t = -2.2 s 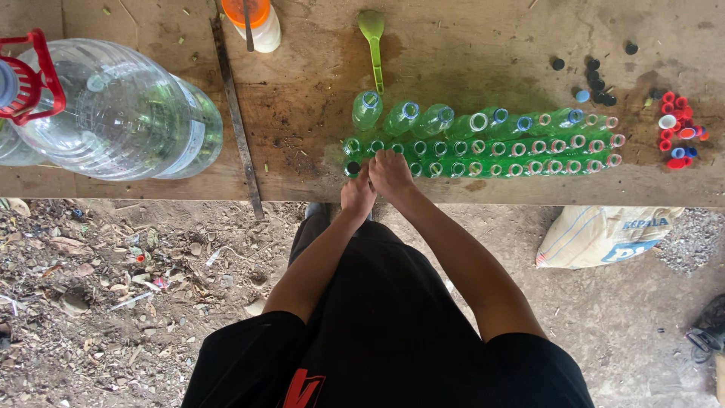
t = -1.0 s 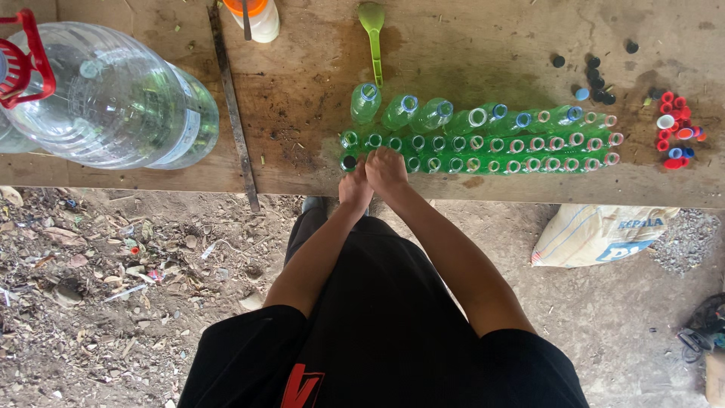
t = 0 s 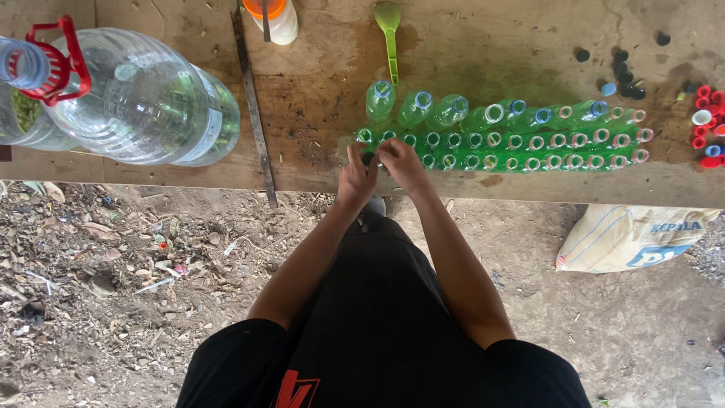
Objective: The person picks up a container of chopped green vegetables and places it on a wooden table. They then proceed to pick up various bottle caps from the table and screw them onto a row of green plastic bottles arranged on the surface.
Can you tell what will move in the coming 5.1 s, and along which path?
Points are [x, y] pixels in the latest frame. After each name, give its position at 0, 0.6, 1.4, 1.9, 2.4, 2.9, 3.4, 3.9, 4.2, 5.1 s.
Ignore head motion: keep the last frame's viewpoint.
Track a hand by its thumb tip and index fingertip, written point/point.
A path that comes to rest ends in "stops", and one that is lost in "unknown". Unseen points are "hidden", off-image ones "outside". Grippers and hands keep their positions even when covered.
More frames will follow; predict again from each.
left hand: [375, 159]/[362, 145] [380, 155]/[367, 129] [386, 150]/[383, 139] [387, 151]/[387, 143] [384, 144]/[387, 143] [390, 153]/[387, 146] [388, 145]/[387, 145] [388, 152]/[390, 143] [388, 143]/[386, 142] [387, 144]/[387, 141]
right hand: [379, 153]/[378, 154] [390, 144]/[394, 135] [396, 149]/[397, 136] [392, 147]/[399, 143] [396, 141]/[398, 141] [389, 150]/[399, 145] [391, 149]/[400, 151] [386, 149]/[395, 141] [394, 147]/[398, 142] [398, 148]/[398, 150]

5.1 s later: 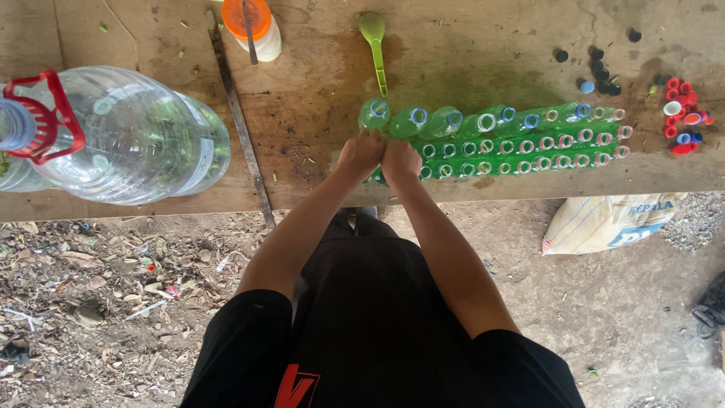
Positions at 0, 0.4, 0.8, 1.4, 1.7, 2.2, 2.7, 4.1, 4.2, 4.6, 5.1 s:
black bottle cap: hidden hidden [344, 157] hidden hidden hidden [404, 169] [402, 172] [401, 172] [396, 164] hidden
left hand: [379, 150]/[378, 147] [362, 149]/[365, 141] [337, 149]/[341, 138] [348, 145]/[357, 150] [346, 150]/[355, 148] [369, 167]/[374, 167] [398, 179]/[399, 161] [399, 184]/[392, 165] [394, 182]/[392, 162] [392, 173]/[389, 165] [392, 178]/[386, 166]
right hand: [390, 153]/[390, 155] [378, 146]/[375, 139] [351, 161]/[350, 152] [355, 168]/[355, 159] [375, 152]/[372, 144] [410, 150]/[408, 150] [401, 170]/[405, 162] [402, 178]/[407, 167] [400, 176]/[407, 166] [400, 167]/[406, 164] [393, 173]/[395, 167]

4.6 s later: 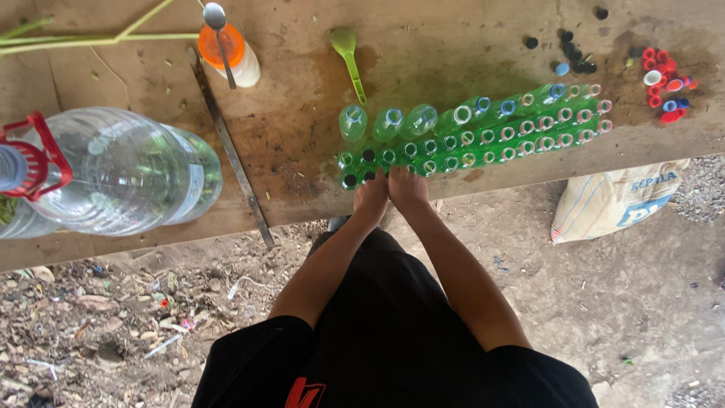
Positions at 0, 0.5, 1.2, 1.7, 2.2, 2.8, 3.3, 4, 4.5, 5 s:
black bottle cap: [386, 173] hidden hidden hidden hidden hidden [411, 194] stops
left hand: [383, 182]/[380, 175] [384, 187]/[378, 177] [381, 183]/[376, 176] [385, 186]/[366, 177] [359, 180]/[350, 155] [352, 177]/[348, 154] [364, 181]/[362, 160] [360, 175]/[363, 160] stops
right hand: [391, 176]/[396, 172] [384, 182]/[386, 176] [384, 177]/[389, 177] [380, 176]/[389, 175] [363, 180]/[368, 170] [366, 169]/[364, 156] [371, 170]/[367, 162] [368, 171]/[370, 159] [369, 165]/[374, 164] [368, 167]/[372, 158]

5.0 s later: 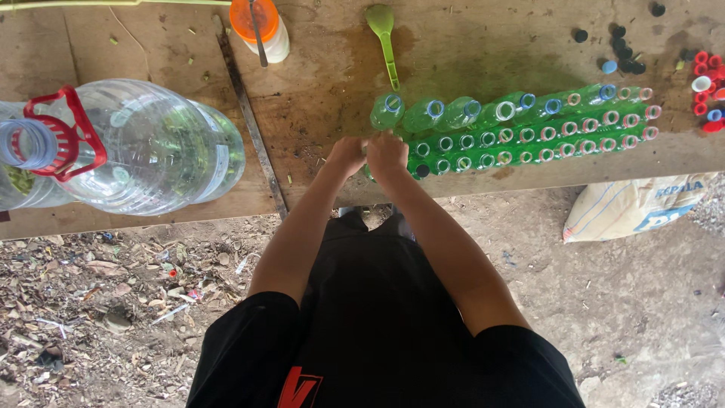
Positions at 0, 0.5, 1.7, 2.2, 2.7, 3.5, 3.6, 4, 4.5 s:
left hand: [367, 155]/[372, 142] [361, 149]/[376, 134] [535, 221]/[529, 213] [591, 273]/[582, 261] [651, 247]/[640, 236] outside/[715, 189] outside outside outside
right hand: [375, 149]/[380, 141] [374, 145]/[385, 141] [531, 219]/[540, 217] [587, 269]/[595, 268] [650, 247]/[657, 244] outside outside outside outside

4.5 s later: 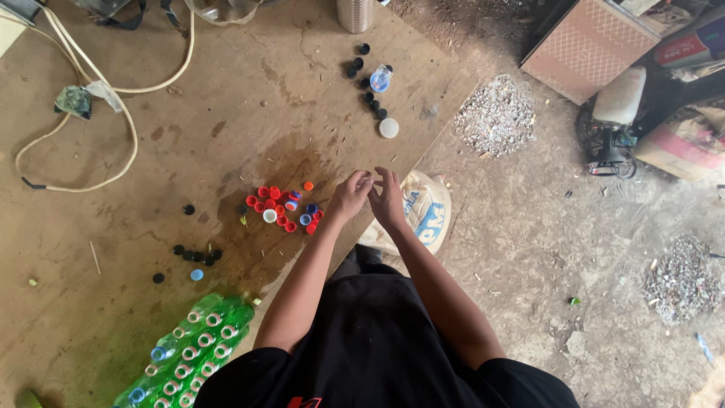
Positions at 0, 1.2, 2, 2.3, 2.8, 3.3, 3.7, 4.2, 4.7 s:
handful of black bottle caps: [366, 86] [385, 53] [386, 46] [385, 51] [384, 55] [390, 52] [408, 66] hidden hidden
left hand: [371, 181]/[368, 175] [384, 62]/[387, 21] [384, 37]/[386, 25] [383, 45]/[386, 31] [379, 53]/[379, 40] [363, 24]/[370, 32] [376, 55]/[376, 65] [381, 68]/[379, 61] [397, 94]/[393, 89]
right hand: [369, 186]/[378, 168] [396, 85]/[401, 59] [391, 58]/[390, 29] [385, 57]/[389, 36] [397, 53]/[398, 38] [417, 42]/[414, 45] [413, 37]/[409, 43] [392, 63]/[400, 60] [415, 39]/[418, 28]

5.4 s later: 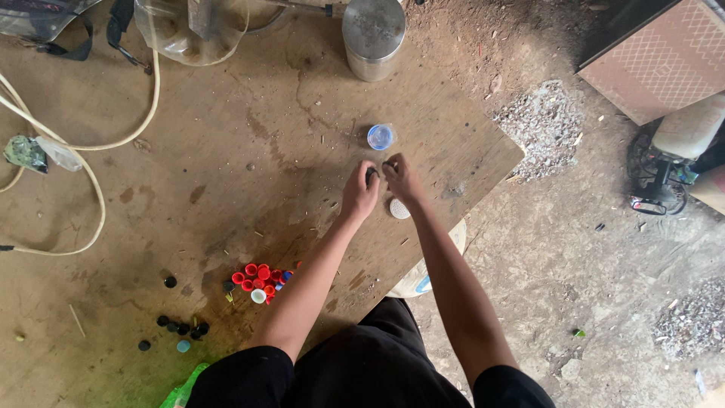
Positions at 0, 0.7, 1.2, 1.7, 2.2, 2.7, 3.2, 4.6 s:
handful of black bottle caps: [373, 173] [360, 206] [302, 273] [199, 401] outside outside outside hidden
left hand: [376, 172]/[373, 166] [367, 203]/[363, 198] [291, 277]/[284, 279] outside/[175, 407] outside outside outside outside
right hand: [385, 165]/[388, 163] [368, 196]/[353, 198] [313, 247]/[300, 258] [179, 386]/[181, 390] outside outside outside outside

